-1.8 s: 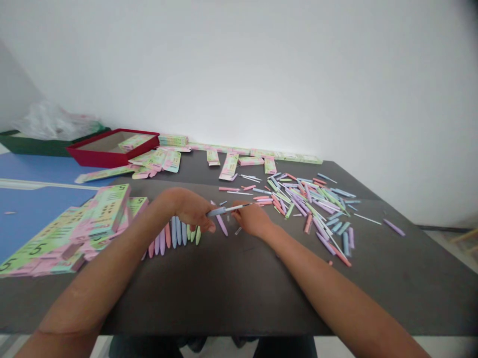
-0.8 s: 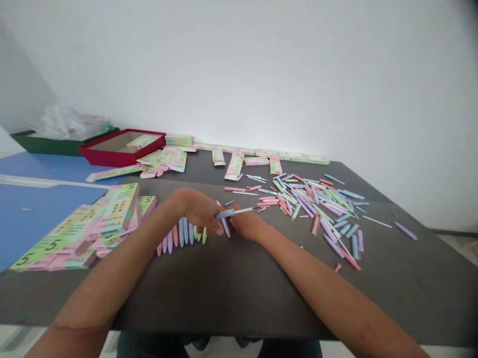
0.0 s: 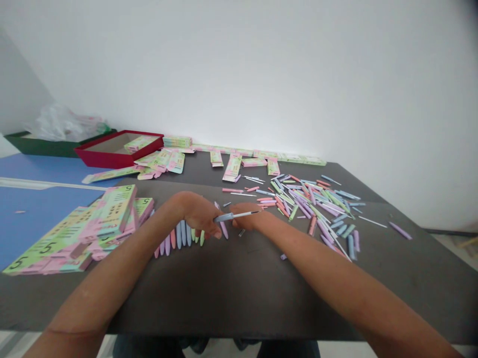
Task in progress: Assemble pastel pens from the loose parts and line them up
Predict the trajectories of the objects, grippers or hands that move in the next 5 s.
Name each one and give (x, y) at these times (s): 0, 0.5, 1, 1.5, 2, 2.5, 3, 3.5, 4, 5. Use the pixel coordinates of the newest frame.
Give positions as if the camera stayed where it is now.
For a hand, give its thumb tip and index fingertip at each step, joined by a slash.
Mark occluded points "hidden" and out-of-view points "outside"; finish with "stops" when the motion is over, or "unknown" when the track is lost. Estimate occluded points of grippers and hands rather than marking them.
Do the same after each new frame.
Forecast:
blue pen front barrel: hidden hidden (281, 199) (283, 205) (283, 207) (281, 208) (269, 217) (283, 207) (277, 207) (268, 212)
left hand: (219, 237)/(216, 239) (218, 236)/(224, 231) (217, 235)/(228, 223) (218, 235)/(229, 222) (217, 236)/(224, 232) (217, 236)/(215, 238) stops
right hand: (235, 223)/(231, 219) (250, 200)/(245, 199) (270, 198)/(268, 201) (270, 202)/(268, 199) (269, 203)/(267, 202) (267, 205)/(265, 203) (257, 215)/(254, 209) (285, 199)/(282, 198) (292, 193)/(288, 200) (277, 205)/(274, 205)

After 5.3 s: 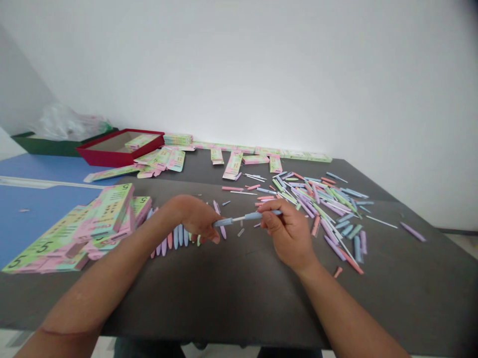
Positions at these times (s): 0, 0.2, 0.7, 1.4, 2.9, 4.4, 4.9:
blue pen body with refill: (228, 221) (228, 222) (233, 224) (235, 226) (235, 226) (231, 237) (242, 221)
blue pen front barrel: (259, 215) (255, 218) (251, 220) (250, 224) (250, 224) hidden (251, 225)
left hand: (216, 242)/(214, 244) (216, 243)/(215, 245) (217, 245)/(217, 244) (217, 245)/(220, 244) (217, 247)/(215, 249) (225, 256)/(223, 249) (226, 235)/(233, 208)
right hand: (265, 214)/(260, 212) (258, 222)/(253, 216) (252, 224)/(251, 220) (246, 223)/(251, 229) (251, 229)/(258, 232) (240, 241)/(239, 244) (252, 231)/(244, 225)

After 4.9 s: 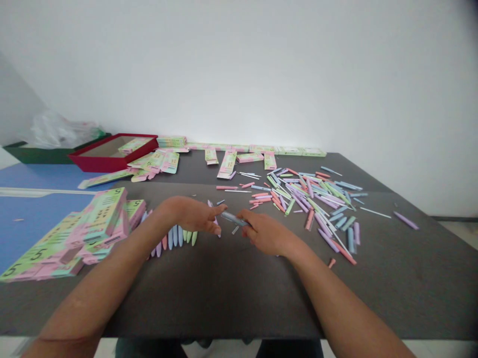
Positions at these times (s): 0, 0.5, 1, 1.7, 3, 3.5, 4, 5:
blue pen body with refill: (233, 219) (261, 216) (269, 212) (269, 212) (208, 223) (203, 226) (198, 219) (198, 219)
blue pen front barrel: (242, 223) (265, 236) (269, 231) (268, 229) (208, 231) (202, 234) (197, 227) (197, 227)
purple pen: (215, 219) (215, 219) (215, 219) (215, 219) (215, 219) (204, 231) (203, 216) (203, 216)
left hand: (218, 234)/(226, 207) (218, 243)/(231, 217) (220, 252)/(234, 228) (220, 256)/(230, 237) unknown
right hand: (244, 228)/(236, 223) (256, 200)/(252, 189) (268, 194)/(269, 178) (268, 193)/(271, 185) (203, 208)/(210, 202) (205, 212)/(206, 209) (252, 184)/(252, 185) (251, 185)/(252, 187)

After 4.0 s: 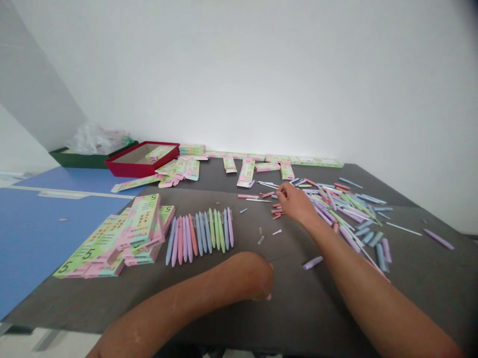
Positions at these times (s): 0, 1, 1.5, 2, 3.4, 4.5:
pink pen barrel: (248, 196) (248, 196) (258, 202) (275, 212) (281, 226) (284, 217)
left hand: (268, 304)/(268, 276) (268, 286)/(270, 249) (263, 281)/(265, 249) (265, 286)/(269, 257) (266, 271)/(266, 251) (251, 271)/(260, 254)
right hand: (278, 194)/(277, 195) (275, 195)/(274, 196) (247, 189)/(248, 188) (275, 205)/(275, 197) (287, 220)/(285, 215) (280, 217)/(277, 217)

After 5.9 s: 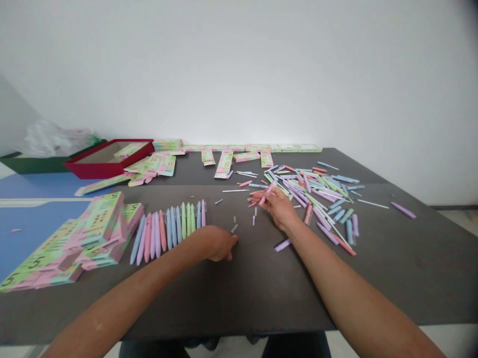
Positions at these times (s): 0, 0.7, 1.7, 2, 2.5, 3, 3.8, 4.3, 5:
pink pen barrel: (267, 193) (267, 196) (270, 196) (271, 197) (270, 196) (272, 195) (262, 194) (246, 209) (258, 194)
left hand: (229, 262)/(236, 240) (228, 265)/(236, 240) (229, 268)/(237, 240) (230, 268)/(237, 239) (230, 268)/(237, 239) (229, 270)/(237, 239) (227, 265)/(235, 240) (228, 267)/(234, 246) (228, 272)/(235, 246)
right hand: (264, 193)/(263, 193) (266, 201)/(266, 204) (269, 195)/(268, 193) (269, 196)/(270, 193) (270, 195)/(269, 192) (270, 194)/(268, 192) (265, 190)/(268, 185) (246, 211)/(237, 206) (259, 194)/(258, 191)

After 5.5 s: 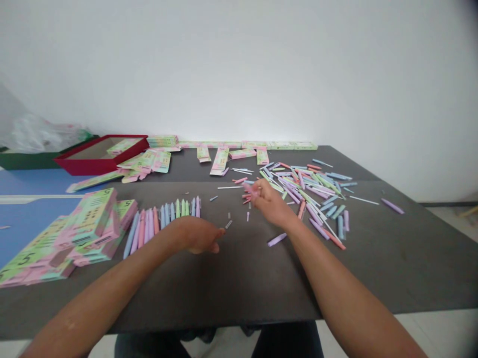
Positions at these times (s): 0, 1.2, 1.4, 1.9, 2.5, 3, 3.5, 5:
pink pen barrel: (251, 190) (216, 225) (216, 226) (215, 228) (214, 228) (219, 236) (220, 235) (231, 254)
right hand: (251, 199)/(250, 195) (222, 230)/(220, 223) (214, 234)/(211, 236) (212, 234)/(211, 226) (214, 232)/(212, 229) (271, 179)/(271, 179) (253, 180)/(256, 175) (256, 226)/(255, 222)

